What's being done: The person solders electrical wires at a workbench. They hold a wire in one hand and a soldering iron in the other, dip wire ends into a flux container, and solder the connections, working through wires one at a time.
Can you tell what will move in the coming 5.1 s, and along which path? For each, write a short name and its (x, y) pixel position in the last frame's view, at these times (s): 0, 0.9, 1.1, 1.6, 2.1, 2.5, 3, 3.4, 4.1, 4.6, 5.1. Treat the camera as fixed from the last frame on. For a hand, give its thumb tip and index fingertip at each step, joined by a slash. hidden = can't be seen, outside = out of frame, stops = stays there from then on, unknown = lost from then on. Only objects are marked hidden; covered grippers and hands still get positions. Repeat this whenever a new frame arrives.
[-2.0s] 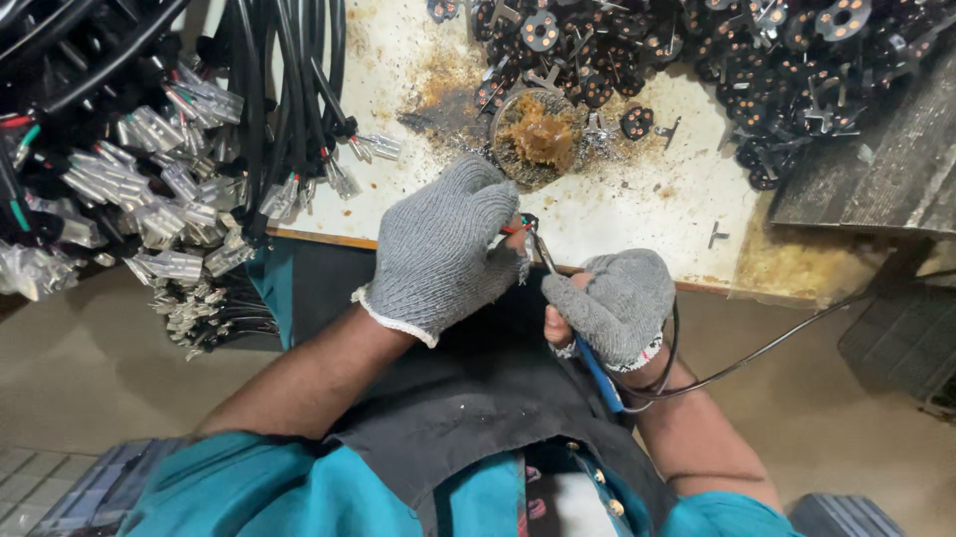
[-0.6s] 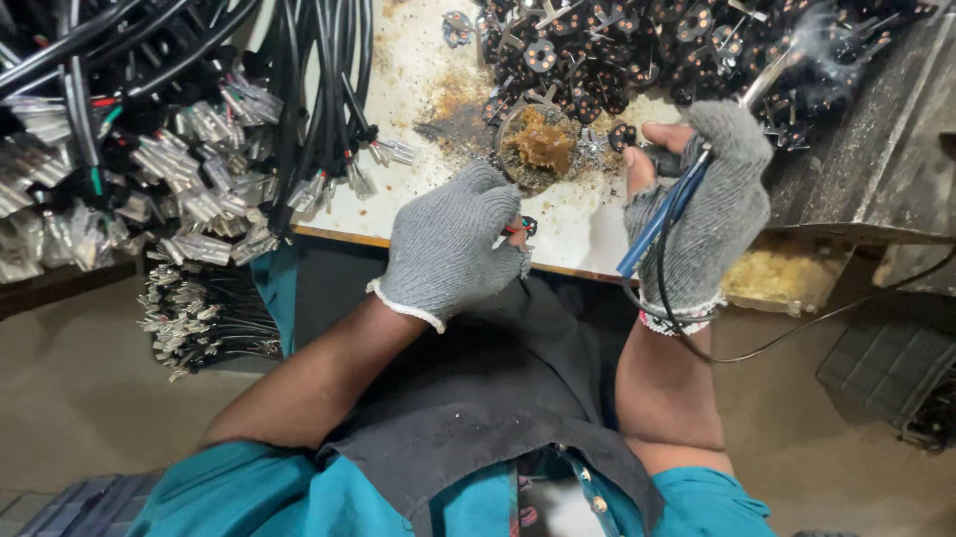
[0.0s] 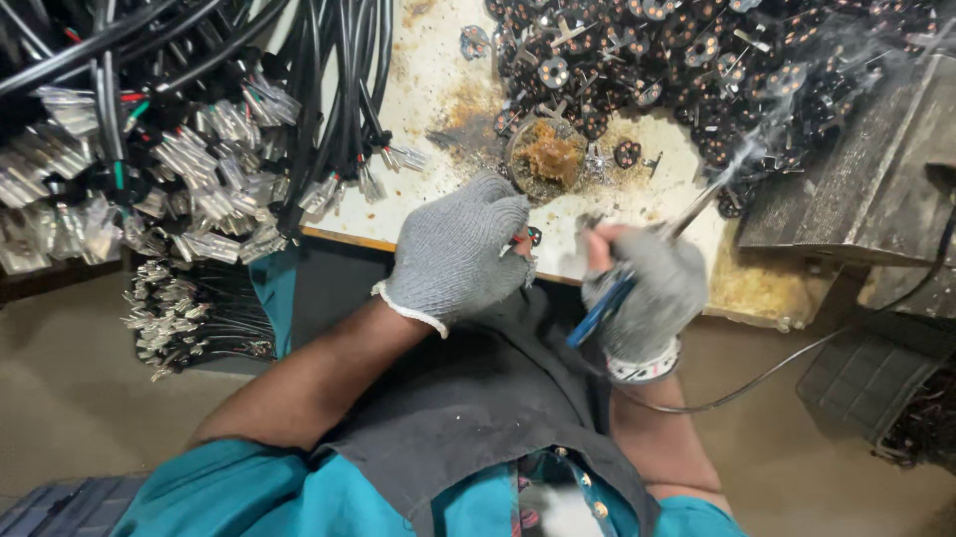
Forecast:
blue-handled soldering iron: (633, 273) (597, 259) (575, 279) (631, 270) (612, 273) (654, 272) (599, 264) (594, 275) (665, 322) (636, 324) (635, 328)
black cable with round contact disc attached: (521, 239) (522, 240) (523, 241) (530, 243) (535, 251) (498, 269) hidden hidden hidden hidden hidden
round black disc with copper contacts: (589, 224) (572, 212) (565, 216) (568, 218) (568, 218) (568, 218) (562, 220) (544, 238) stops
left hand: (524, 244)/(515, 228) (523, 246)/(512, 234) (521, 246)/(513, 233) (524, 256)/(515, 242) (524, 264)/(516, 246) (455, 303)/(453, 270) (555, 18)/outside (362, 63)/(318, 48) (464, 345)/(458, 329) (518, 325)/(509, 312) (518, 307)/(521, 291)
right hand: (593, 221)/(615, 225) (572, 229)/(577, 219) (559, 245)/(560, 254) (550, 258)/(578, 225) (534, 271)/(551, 235) (565, 269)/(597, 237) (568, 245)/(572, 229) (533, 252)/(566, 248) (580, 302)/(583, 291) (547, 311)/(556, 302) (543, 314)/(552, 310)

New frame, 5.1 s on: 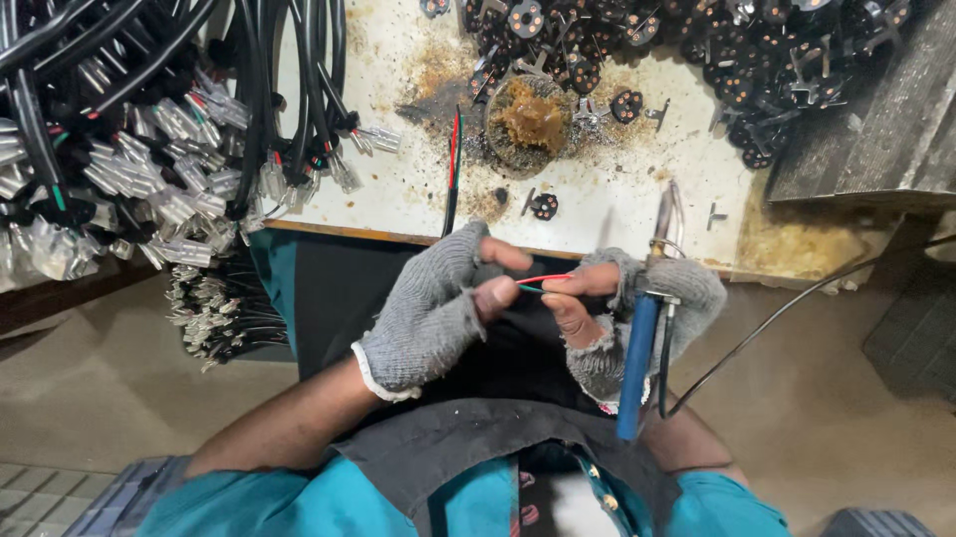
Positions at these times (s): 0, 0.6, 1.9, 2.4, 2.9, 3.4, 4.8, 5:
blue-handled soldering iron: (648, 303) (639, 284) (621, 246) (593, 250) (618, 287) (600, 312) (587, 324) (585, 326)
black cable with red and green wires: (517, 283) (500, 274) (452, 145) (456, 172) (504, 235) (508, 230) stops
left hand: (514, 289)/(519, 270) (526, 283)/(504, 275) (490, 159)/(456, 146) (495, 180)/(464, 177) (515, 239)/(504, 232) (512, 235)/(499, 227) (517, 239)/(501, 227) (517, 242)/(499, 229)
right hand: (546, 293)/(556, 288) (545, 283)/(554, 275) (568, 212)/(569, 195) (533, 234)/(554, 234) (582, 319)/(594, 258) (566, 297)/(572, 278) (559, 299)/(566, 299) (551, 299)/(564, 311)

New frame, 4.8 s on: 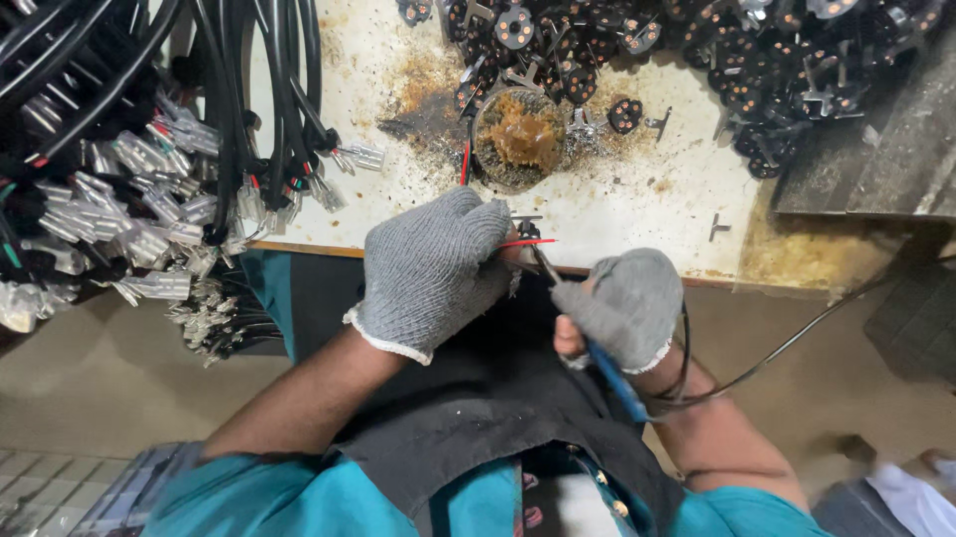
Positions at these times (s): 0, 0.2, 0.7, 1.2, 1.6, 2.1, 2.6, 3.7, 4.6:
blue-handled soldering iron: (586, 331) (583, 334) (580, 332) (680, 306) (618, 257) (614, 281) (626, 287) (658, 273) (637, 260)
black cable with red and green wires: (505, 246) (506, 246) (506, 245) (503, 241) (504, 244) (503, 241) (495, 271) (433, 205) (417, 145)
round black disc with copper contacts: (527, 230) (527, 230) (527, 230) (527, 230) (527, 230) (527, 230) hidden (432, 134) (422, 75)
left hand: (511, 252)/(494, 242) (512, 255)/(492, 243) (511, 254)/(492, 241) (513, 243)/(495, 235) (514, 251)/(498, 235) (509, 252)/(496, 236) (510, 291)/(516, 257) (471, 218)/(442, 221) (454, 148)/(430, 150)
right hand: (557, 306)/(563, 306) (548, 306)/(562, 319) (549, 303)/(561, 317) (626, 308)/(609, 272) (552, 259)/(592, 228) (534, 288)/(552, 267) (536, 274)/(544, 270) (577, 241)/(587, 242) (560, 224)/(574, 226)

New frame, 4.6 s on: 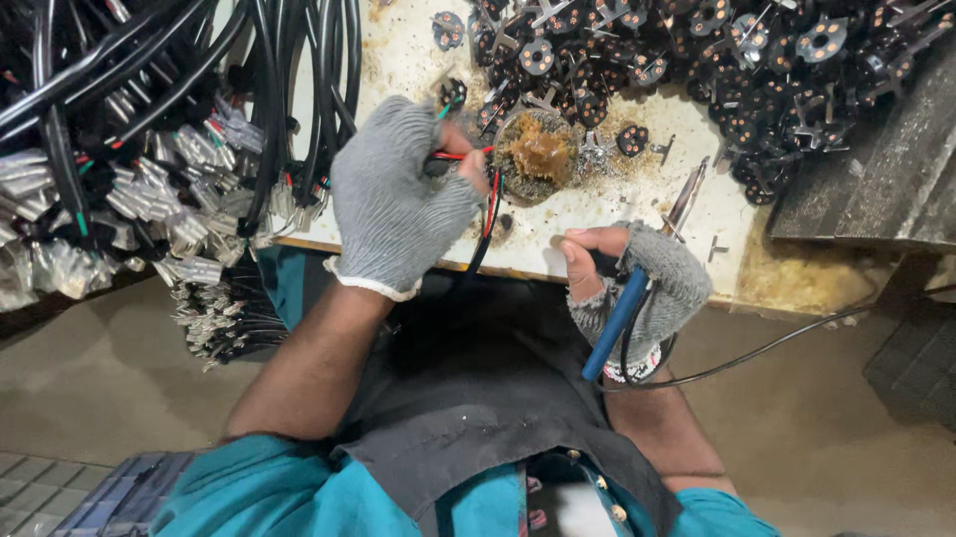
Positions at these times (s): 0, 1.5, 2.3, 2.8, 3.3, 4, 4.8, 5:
blue-handled soldering iron: (639, 274) (602, 299) (587, 284) (585, 286) (601, 309) (574, 342) (593, 337) (579, 343)
black cable with red and green wires: (441, 157) (487, 281) (505, 256) stops
round black disc with copper contacts: (451, 94) (533, 261) (521, 248) stops
left hand: (474, 161)/(453, 162) (505, 309)/(493, 301) (508, 269)/(500, 248) (511, 257)/(502, 243) stops
right hand: (568, 238)/(582, 240) (524, 272)/(544, 250) (525, 265)/(538, 236) (525, 263)/(536, 242) (546, 315)/(566, 257) (543, 319)/(558, 343) (560, 316)/(564, 298) (549, 316)/(561, 332)

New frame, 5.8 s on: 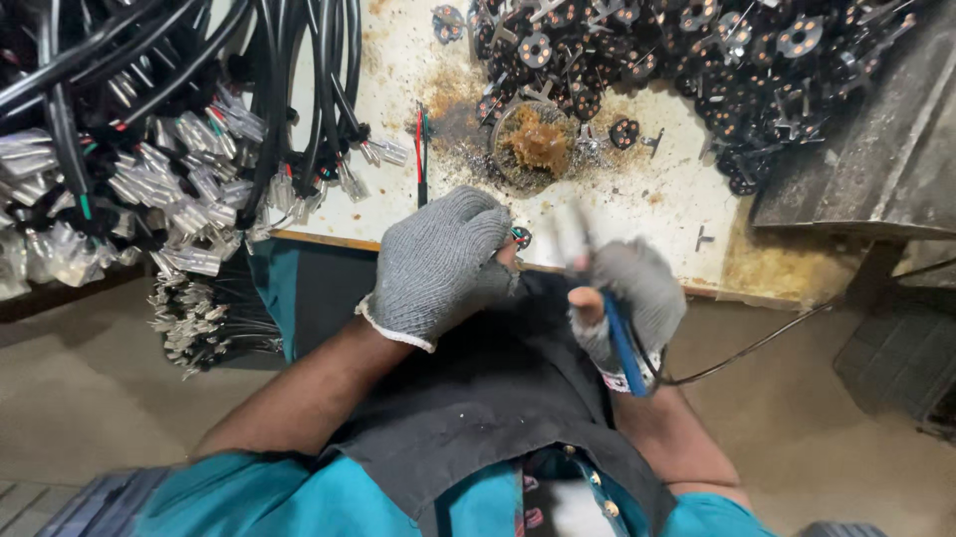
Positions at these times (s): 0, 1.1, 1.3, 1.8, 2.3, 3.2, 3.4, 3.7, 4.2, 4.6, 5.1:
blue-handled soldering iron: (605, 295) (604, 239) (589, 260) (595, 275) (593, 281) (644, 264) (596, 261) (599, 260) (649, 299) (633, 315) (632, 322)
black cable with red and green wires: (421, 191) (421, 191) (421, 191) (421, 191) (421, 191) (421, 191) (421, 191) (419, 215) (430, 287) (466, 331) (478, 302)
round black disc with copper contacts: hidden (570, 210) (568, 210) (564, 212) (571, 217) (571, 217) (563, 222) (546, 226) stops
right hand: (561, 290)/(577, 270) (561, 223)/(576, 204) (561, 234)/(572, 234) (556, 234)/(555, 248) (536, 264)/(533, 239) (606, 230)/(601, 211) (572, 237)/(574, 229) (548, 246)/(562, 218) (552, 291)/(593, 254) (540, 304)/(553, 294) (538, 309)/(551, 303)

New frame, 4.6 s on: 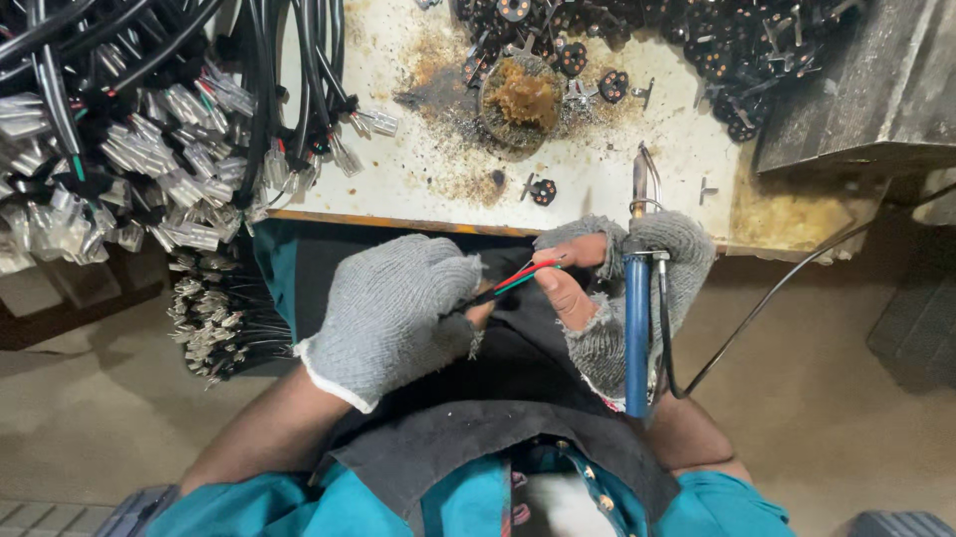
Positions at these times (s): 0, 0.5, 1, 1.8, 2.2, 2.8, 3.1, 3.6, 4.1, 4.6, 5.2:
blue-handled soldering iron: (638, 273) (639, 282) (627, 274) (655, 263) (617, 219) (603, 219) (608, 264) (597, 284) (584, 304) (593, 291) (586, 297)
black cable with red and green wires: (469, 303) (480, 274) (474, 267) (466, 257) (446, 129) (474, 211) (496, 212) (503, 213) stops
left hand: (481, 314)/(470, 289) (527, 283)/(518, 259) (515, 280)/(500, 262) (490, 237)/(473, 226) (479, 142)/(456, 116) (499, 220)/(489, 199) (509, 221)/(503, 209) (516, 218)/(496, 207) (510, 228)/(494, 205) (516, 224)/(497, 205) (520, 224)/(501, 204)
right hand: (542, 270)/(555, 260) (541, 277)/(554, 270) (541, 271)/(548, 264) (561, 242)/(573, 237) (555, 190)/(568, 177) (531, 242)/(555, 194) (570, 286)/(589, 224) (563, 276)/(571, 252) (556, 290)/(557, 289) (557, 281)/(561, 264) (556, 281)/(565, 280)

